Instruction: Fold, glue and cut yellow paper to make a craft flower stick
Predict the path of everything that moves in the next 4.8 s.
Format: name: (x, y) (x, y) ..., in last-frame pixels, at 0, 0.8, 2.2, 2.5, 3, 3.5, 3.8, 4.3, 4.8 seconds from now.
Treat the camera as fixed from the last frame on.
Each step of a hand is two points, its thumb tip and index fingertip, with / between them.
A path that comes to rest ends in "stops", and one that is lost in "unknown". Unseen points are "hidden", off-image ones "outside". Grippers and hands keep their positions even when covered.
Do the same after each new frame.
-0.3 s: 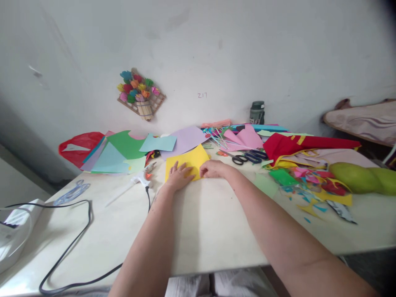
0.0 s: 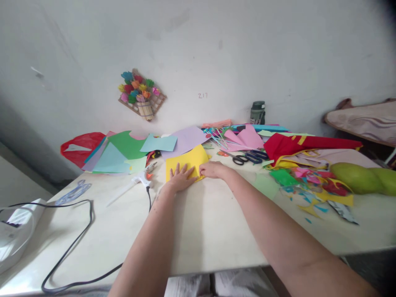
yellow paper sheet: (187, 164) (187, 169) (183, 172) stops
left hand: (197, 177)/(194, 168) (202, 179)/(193, 168) (211, 171)/(203, 162) (213, 171)/(207, 164) (209, 174)/(207, 167) (207, 174)/(205, 162) (216, 176)/(206, 163) (217, 176)/(210, 165) (217, 175)/(210, 166)
right hand: (203, 173)/(201, 176) (211, 163)/(210, 163) (213, 160)/(209, 156) (213, 159)/(210, 158) (213, 160)/(209, 159) (213, 161)/(209, 160) (212, 160)/(209, 159) (211, 162)/(206, 159) (210, 164)/(204, 163)

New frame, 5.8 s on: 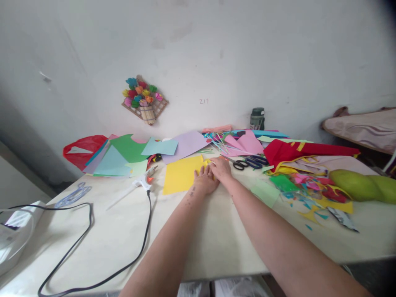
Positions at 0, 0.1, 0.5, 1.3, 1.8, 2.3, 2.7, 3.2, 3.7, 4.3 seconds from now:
right hand: (213, 163)/(209, 160) (213, 162)/(209, 159) (213, 164)/(208, 161) (215, 168)/(211, 164) (213, 174)/(207, 169) (215, 170)/(209, 165) (214, 174)/(210, 176) (215, 173)/(212, 172) (217, 169)/(213, 165) (215, 179)/(212, 179)

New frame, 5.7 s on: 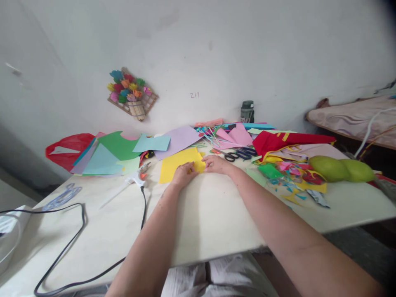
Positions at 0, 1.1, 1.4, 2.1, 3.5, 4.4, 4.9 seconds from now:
left hand: (198, 172)/(196, 170) (197, 172)/(192, 176) (197, 171)/(192, 176) (197, 171)/(193, 169) (198, 172)/(192, 164) (197, 173)/(194, 166) (188, 175)/(189, 170)
right hand: (206, 171)/(206, 170) (204, 172)/(207, 171) (205, 172)/(209, 171) (206, 172)/(213, 166) (207, 172)/(211, 151) (199, 168)/(194, 166) (198, 172)/(196, 172)

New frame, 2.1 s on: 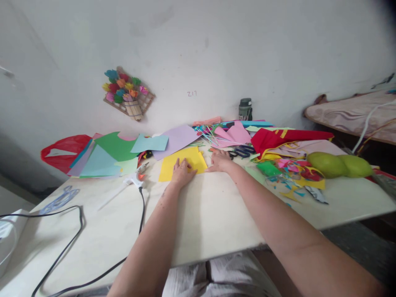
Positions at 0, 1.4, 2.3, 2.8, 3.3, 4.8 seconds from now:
left hand: (196, 170)/(191, 168) (197, 171)/(191, 163) (196, 172)/(193, 165) (187, 174)/(188, 169) (186, 172)/(184, 174) (185, 173)/(181, 169)
right hand: (205, 171)/(212, 165) (206, 171)/(210, 150) (197, 167)/(193, 165) (197, 171)/(195, 171) (193, 171)/(196, 171) (188, 172)/(196, 170)

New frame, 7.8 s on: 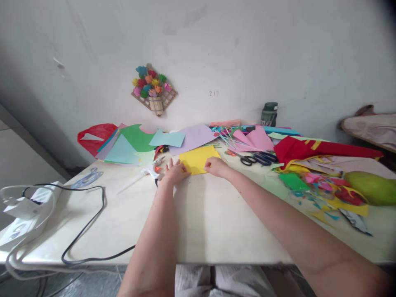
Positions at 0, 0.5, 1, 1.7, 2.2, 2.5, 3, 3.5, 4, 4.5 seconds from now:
left hand: (190, 174)/(185, 174) (188, 174)/(184, 174) (184, 174)/(181, 174) (181, 167)/(174, 161) (182, 173)/(175, 164) (175, 176)/(171, 164) (187, 173)/(178, 161) (182, 168)/(183, 160) (190, 173)/(191, 172) (193, 174)/(193, 173)
right hand: (205, 168)/(206, 168) (194, 173)/(197, 172) (192, 171)/(198, 172) (189, 173)/(197, 172) (190, 173)/(197, 172) (190, 173)/(197, 172) (190, 173)/(197, 172) (196, 172)/(197, 171) (202, 163)/(200, 162) (202, 169)/(202, 167)

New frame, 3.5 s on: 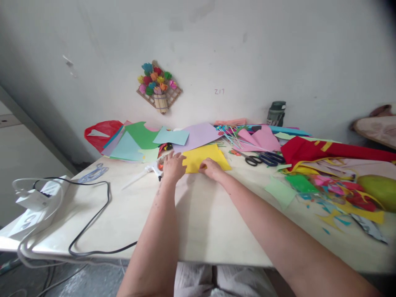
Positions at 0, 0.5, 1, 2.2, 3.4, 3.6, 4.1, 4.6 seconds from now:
left hand: (186, 166)/(187, 158) (194, 171)/(195, 170) (197, 173)/(197, 172) (198, 172)/(198, 172) (198, 170)/(196, 170) stops
right hand: (199, 170)/(200, 169) (206, 162)/(204, 160) (206, 167)/(206, 165) (207, 170)/(207, 173) stops

